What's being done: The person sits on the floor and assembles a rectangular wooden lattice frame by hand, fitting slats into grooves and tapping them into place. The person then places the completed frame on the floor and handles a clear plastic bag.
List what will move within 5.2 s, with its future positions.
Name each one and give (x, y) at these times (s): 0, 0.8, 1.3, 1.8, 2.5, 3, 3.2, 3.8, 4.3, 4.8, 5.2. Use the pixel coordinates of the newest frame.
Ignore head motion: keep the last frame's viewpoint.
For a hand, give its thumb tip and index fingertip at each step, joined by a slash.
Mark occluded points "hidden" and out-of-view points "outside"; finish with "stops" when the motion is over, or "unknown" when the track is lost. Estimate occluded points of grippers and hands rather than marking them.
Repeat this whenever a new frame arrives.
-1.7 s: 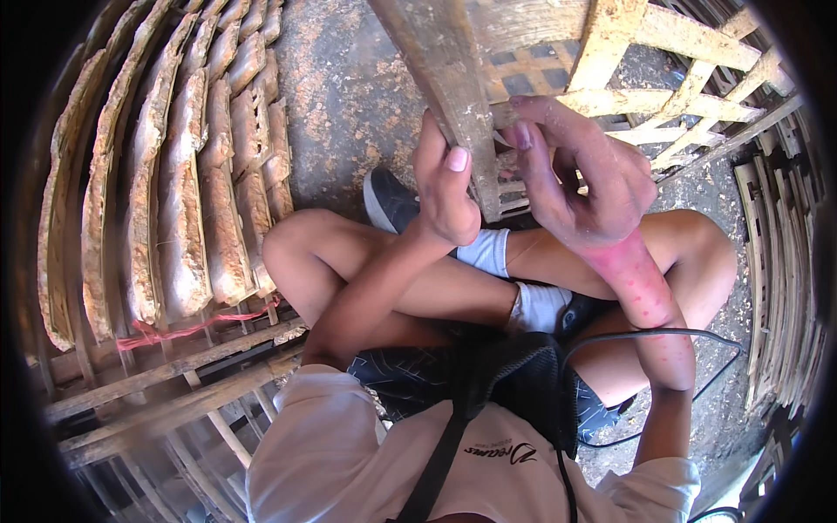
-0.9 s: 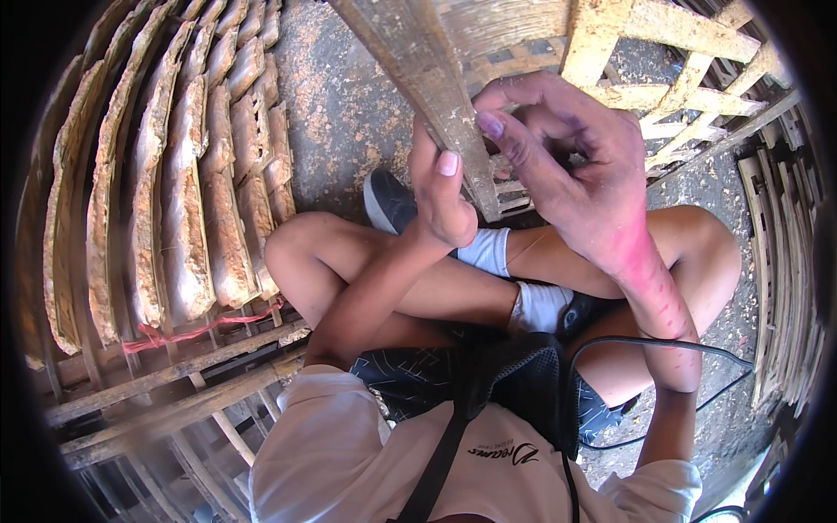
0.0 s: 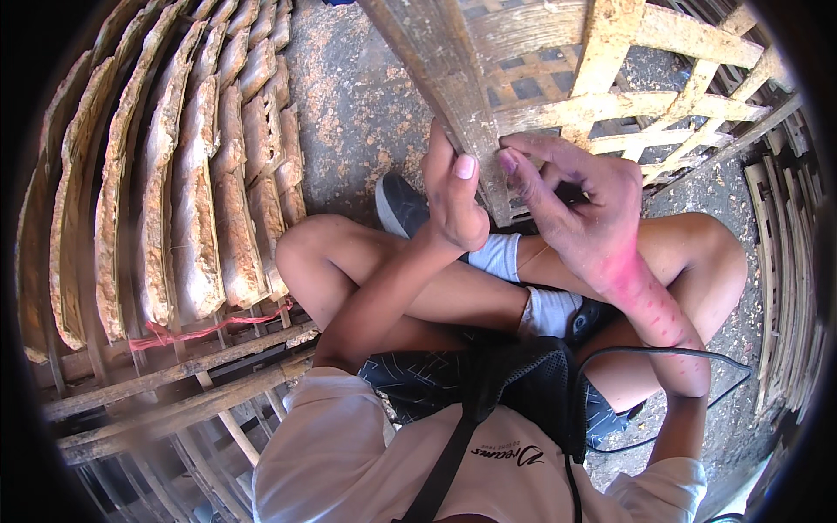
woven bamboo lattice frame: (595, 81) (594, 81) (592, 79) (591, 74) (597, 65) (596, 69) (592, 61) (589, 57) (596, 61) (601, 65) (606, 68)
left hand: (466, 161)/(482, 99) (464, 158)/(488, 123) (471, 158)/(497, 124) (460, 152)/(487, 116) (469, 165)/(474, 89) (471, 167)/(473, 92) (489, 165)/(472, 95) (499, 136)/(446, 84) (504, 139)/(448, 81) (503, 142)/(455, 80) (505, 144)/(457, 76)
right hand: (514, 162)/(513, 149) (504, 190)/(501, 142) (495, 206)/(504, 133) (503, 188)/(505, 117) (520, 148)/(521, 110) (514, 143)/(520, 108) (508, 127)/(519, 110) (514, 122)/(520, 100) (524, 136)/(505, 99) (512, 155)/(504, 105) (518, 158)/(513, 123)

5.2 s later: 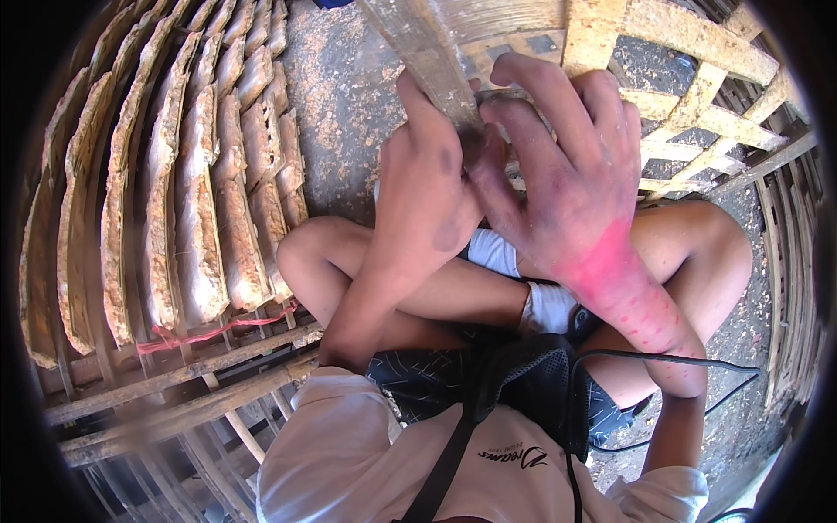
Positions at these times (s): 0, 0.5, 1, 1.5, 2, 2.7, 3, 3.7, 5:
woven bamboo lattice frame: (588, 55) (591, 51) (604, 53) (596, 70) (602, 65) (584, 71) (595, 71) (588, 69) (595, 55)
left hand: (492, 139)/(439, 74) (499, 130)/(442, 66) (499, 135)/(451, 73) (491, 163)/(482, 98) (495, 149)/(499, 117) (491, 139)/(481, 93) (474, 151)/(463, 80) (491, 142)/(497, 114) (513, 151)/(505, 117)
right hand: (504, 152)/(495, 117) (524, 142)/(521, 120) (552, 111)/(544, 98) (530, 168)/(523, 155) (514, 171)/(508, 165) (533, 176)/(533, 165) (501, 149)/(485, 122) (547, 196)/(556, 191) (521, 174)/(514, 166)

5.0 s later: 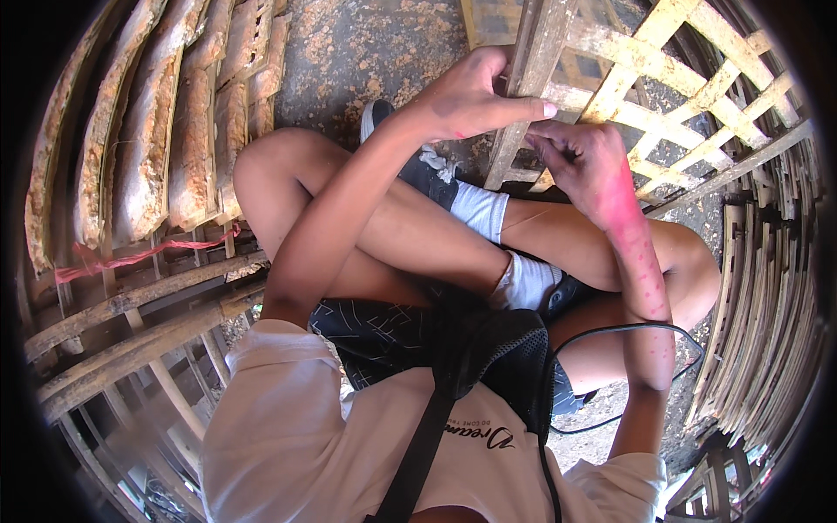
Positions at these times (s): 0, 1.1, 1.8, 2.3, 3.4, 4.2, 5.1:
woven bamboo lattice frame: (660, 72) (649, 61) (648, 52) (651, 67) (644, 82) (651, 54) (656, 67)
left hand: (550, 118)/(546, 83) (546, 106)/(547, 81) (544, 104)/(542, 84) (543, 103)/(537, 81) (536, 84)/(538, 77) (525, 101)/(531, 86) (539, 133)/(526, 114)
right hand: (541, 142)/(536, 133) (519, 174)/(517, 167) (521, 161)/(522, 160) (530, 175)/(541, 171) (521, 148)/(514, 150) (539, 125)/(535, 114) (605, 128)/(620, 104)

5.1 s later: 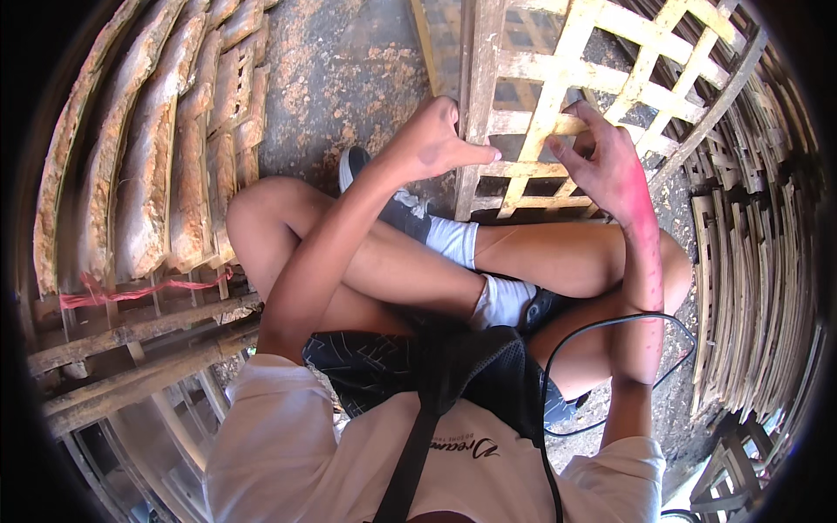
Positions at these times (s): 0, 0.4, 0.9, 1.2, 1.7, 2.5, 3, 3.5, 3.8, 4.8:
woven bamboo lattice frame: (595, 78) (593, 78) (587, 90) (575, 100) (558, 116) stops
left hand: (496, 158)/(484, 143) (484, 189)/(495, 171) (467, 202)/(479, 188) (463, 209)/(469, 194) (472, 180)/(469, 168) (472, 146)/(479, 142) (476, 146)/(477, 139) (476, 144)/(476, 143) (476, 144)/(477, 139) (481, 147)/(482, 146)
right hand: (555, 144)/(567, 120) (556, 139)/(567, 117) (558, 137)/(570, 108) (556, 136)/(570, 107) (570, 141)/(577, 110) (568, 143)/(578, 118) (567, 147)/(579, 118) (566, 144)/(577, 122) (566, 147)/(576, 128) (564, 150)/(576, 134)

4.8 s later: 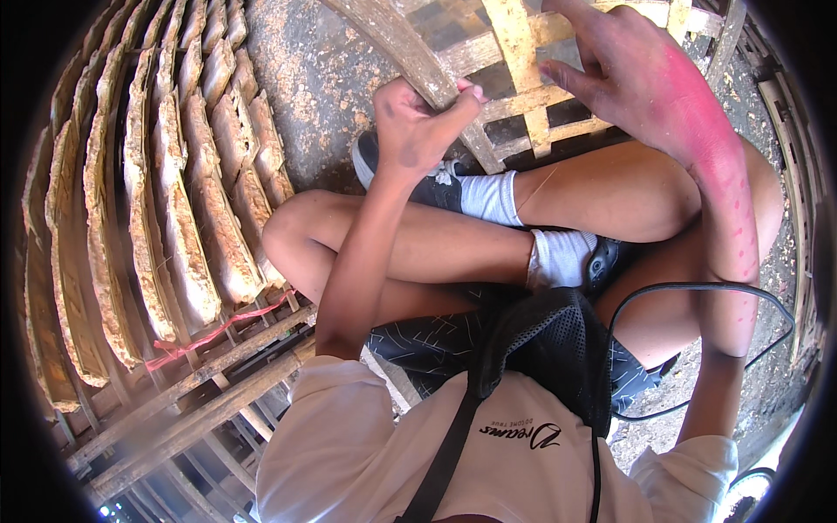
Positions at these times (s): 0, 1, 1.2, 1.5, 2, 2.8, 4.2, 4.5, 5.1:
woven bamboo lattice frame: (543, 29) (556, 32) (554, 32) (555, 32) (555, 38) (553, 39) (576, 22) (576, 25) outside
left hand: (475, 93)/(475, 91) (447, 114)/(443, 45) (445, 115)/(441, 46) (445, 117)/(442, 48) (449, 123)/(445, 48) (444, 108)/(461, 79) (485, 95)/(479, 80) (484, 92)/(478, 78) (486, 91)/(481, 70)
right hand: (565, 62)/(574, 36) (490, 104)/(473, 93) (482, 105)/(470, 95) (476, 106)/(464, 101) (470, 100)/(473, 105) (512, 132)/(519, 121) (511, 148)/(509, 142) (508, 147)/(508, 137) (518, 153)/(516, 138)

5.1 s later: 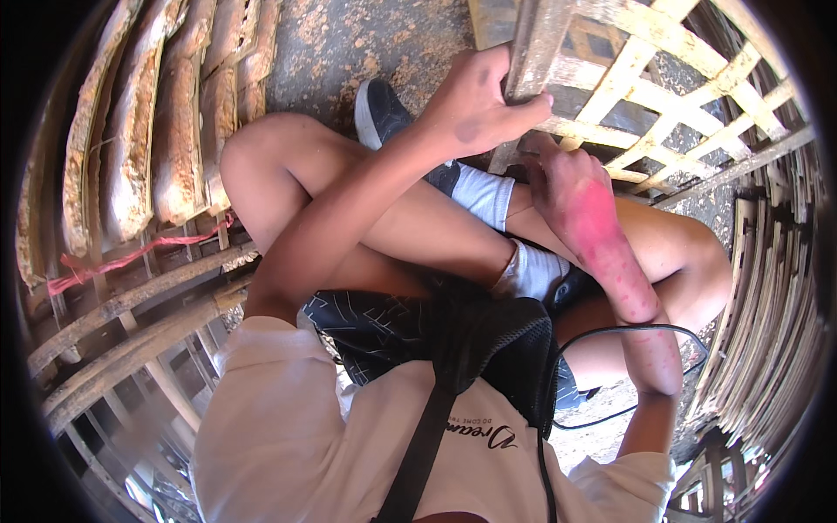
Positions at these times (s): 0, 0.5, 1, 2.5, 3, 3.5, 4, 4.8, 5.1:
woven bamboo lattice frame: (647, 63) (682, 67) (672, 59) (722, 72) (722, 69) (707, 65) (717, 74) (705, 69) (709, 65)
left hand: (540, 101)/(542, 80) (545, 107)/(547, 90) (541, 104)/(544, 84) (554, 109)/(554, 94) (554, 104)/(552, 90) (556, 110)/(543, 93) (561, 114)/(544, 101) (557, 112)/(540, 98) (562, 115)/(554, 97)
right hand: (530, 165)/(532, 151) (520, 161)/(516, 158) (524, 162)/(528, 154) (697, 211)/(729, 179) (720, 185)/(727, 177) (729, 203)/(731, 180) (727, 197)/(723, 190) (722, 209)/(725, 189) (720, 203)/(723, 181)

